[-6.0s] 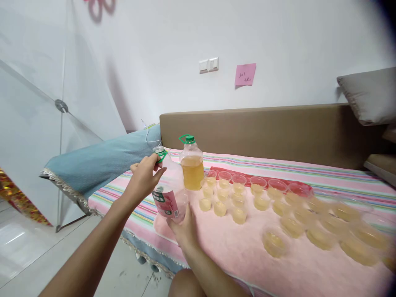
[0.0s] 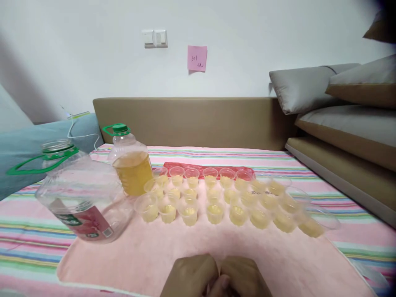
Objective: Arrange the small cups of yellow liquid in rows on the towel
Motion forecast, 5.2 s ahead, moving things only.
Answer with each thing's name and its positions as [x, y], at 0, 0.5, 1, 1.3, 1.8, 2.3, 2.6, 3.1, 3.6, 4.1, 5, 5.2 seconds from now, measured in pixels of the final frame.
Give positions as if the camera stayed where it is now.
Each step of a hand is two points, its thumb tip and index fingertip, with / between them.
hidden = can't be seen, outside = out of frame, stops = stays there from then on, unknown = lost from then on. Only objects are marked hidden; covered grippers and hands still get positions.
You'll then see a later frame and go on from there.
left hand: [229, 277]/[213, 293] [188, 215]/[165, 188] [202, 207]/[178, 183] [205, 206]/[180, 184] [204, 208]/[179, 185] [203, 208]/[178, 185] [204, 209]/[180, 184] [206, 209]/[183, 185] [205, 209]/[184, 183] [207, 209]/[189, 184] [209, 212]/[191, 186] [208, 211]/[188, 185]
right hand: [219, 273]/outside [257, 217]/[274, 190] [260, 217]/[274, 190] [268, 214]/[283, 190] [271, 214]/[295, 187] [263, 217]/[280, 186] [264, 216]/[287, 187] [263, 216]/[273, 188] stops

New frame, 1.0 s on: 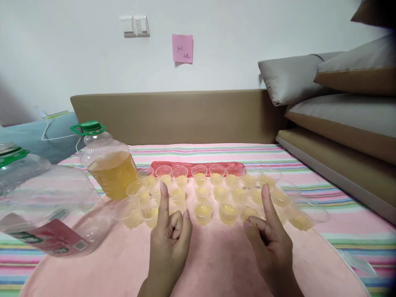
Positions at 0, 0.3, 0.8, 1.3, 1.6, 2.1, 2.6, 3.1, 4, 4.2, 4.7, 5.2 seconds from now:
left hand: [184, 211]/[157, 187] [187, 210]/[160, 188] [185, 213]/[158, 189] [185, 213]/[156, 189] [185, 214]/[159, 188] [187, 215]/[162, 189] [186, 215]/[163, 187] [188, 215]/[168, 187] [190, 217]/[171, 189] [189, 216]/[167, 188] [190, 217]/[169, 189] [192, 216]/[171, 187]
right hand: [247, 218]/[261, 188] [254, 215]/[271, 186] [258, 215]/[283, 184] [250, 219]/[266, 184] [250, 217]/[274, 184] [249, 217]/[260, 185] [249, 217]/[263, 185] [249, 218]/[263, 185] [249, 219]/[262, 186] [249, 219]/[260, 185] [247, 219]/[260, 186] [245, 220]/[262, 184]

